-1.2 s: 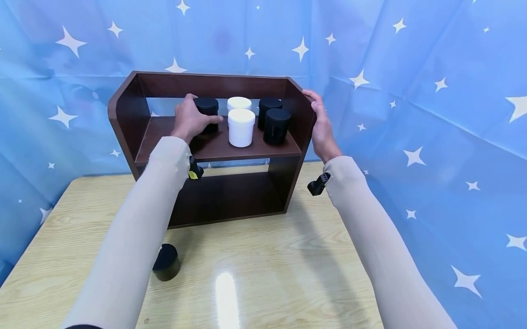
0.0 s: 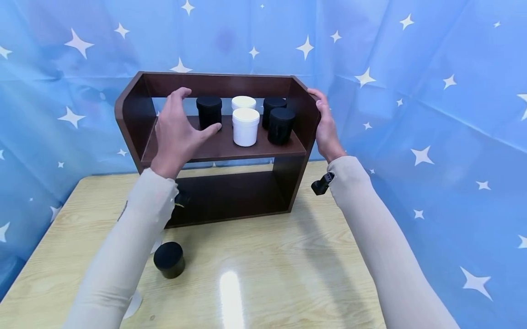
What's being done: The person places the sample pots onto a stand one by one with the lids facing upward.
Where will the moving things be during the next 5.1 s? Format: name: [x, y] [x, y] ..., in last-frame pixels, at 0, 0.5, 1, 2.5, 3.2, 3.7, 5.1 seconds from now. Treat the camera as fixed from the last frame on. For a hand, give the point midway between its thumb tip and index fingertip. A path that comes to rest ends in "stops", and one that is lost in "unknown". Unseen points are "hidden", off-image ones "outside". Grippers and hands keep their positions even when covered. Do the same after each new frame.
white sample pot: [133, 304] [133, 304] [133, 304] [122, 298] [122, 294] [123, 283] [149, 223]
left hand: [209, 105] [190, 136] [161, 183] [139, 292] [138, 290] [141, 282] [172, 218]

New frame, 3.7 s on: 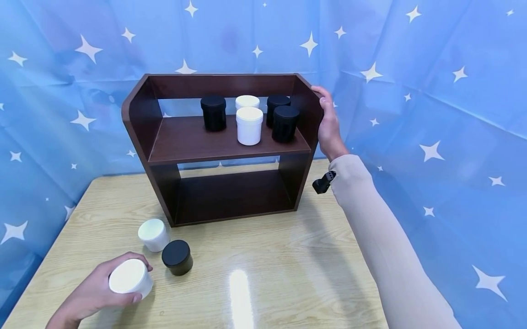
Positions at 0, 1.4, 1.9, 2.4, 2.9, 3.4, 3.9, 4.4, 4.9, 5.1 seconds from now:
white sample pot: [131, 280] [154, 221] [162, 181] [184, 147] [203, 128] [207, 129] [213, 129] stops
left hand: [150, 279] [178, 216] [183, 171] [204, 135] [219, 118] [220, 118] [225, 118] [229, 116] [227, 118] [224, 120]

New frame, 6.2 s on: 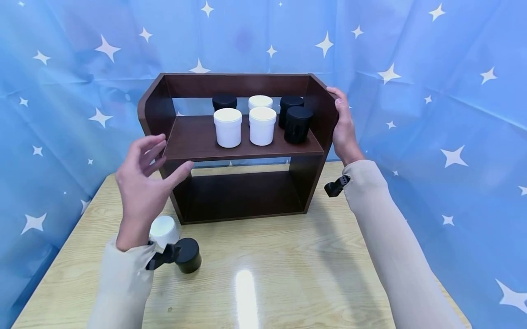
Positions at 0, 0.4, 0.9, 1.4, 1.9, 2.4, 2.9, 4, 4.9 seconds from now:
white sample pot: [165, 232] [165, 232] [165, 232] [165, 232] [165, 232] [163, 232] [163, 233] [156, 223] [158, 216]
left hand: [183, 150] [172, 189] [164, 213] [171, 220] [175, 224] [178, 224] [178, 227] [172, 213] [180, 203]

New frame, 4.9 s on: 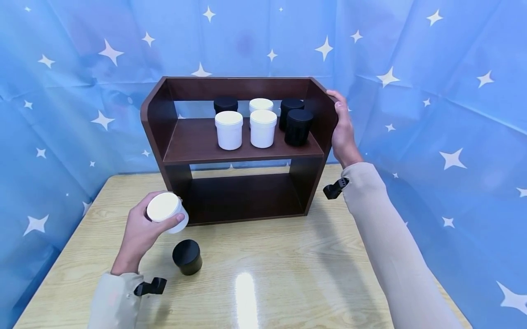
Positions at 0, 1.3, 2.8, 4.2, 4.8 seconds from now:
white sample pot: [168, 212] [176, 154] [191, 119] [193, 117] [194, 116]
left hand: [182, 205] [192, 143] [200, 108] stops

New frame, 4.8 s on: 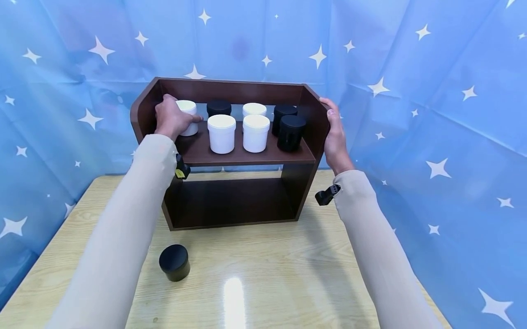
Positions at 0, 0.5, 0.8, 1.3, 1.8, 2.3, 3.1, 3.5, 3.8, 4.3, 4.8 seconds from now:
left hand: [192, 108] [193, 93] [195, 86] [175, 202] [179, 236] [192, 258] [195, 259] [194, 259] [192, 259] [193, 260] [194, 254]

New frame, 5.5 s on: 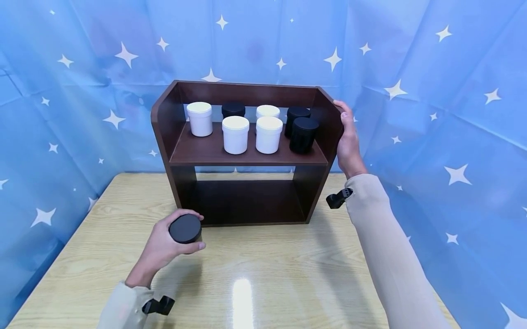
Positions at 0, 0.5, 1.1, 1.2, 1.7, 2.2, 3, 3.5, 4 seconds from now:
black sample pot: [186, 231] [183, 203] [193, 163] [196, 158] [197, 139] [198, 136] stops
left hand: [208, 230] [208, 198] [214, 153] [216, 145] [212, 126] [207, 124] stops

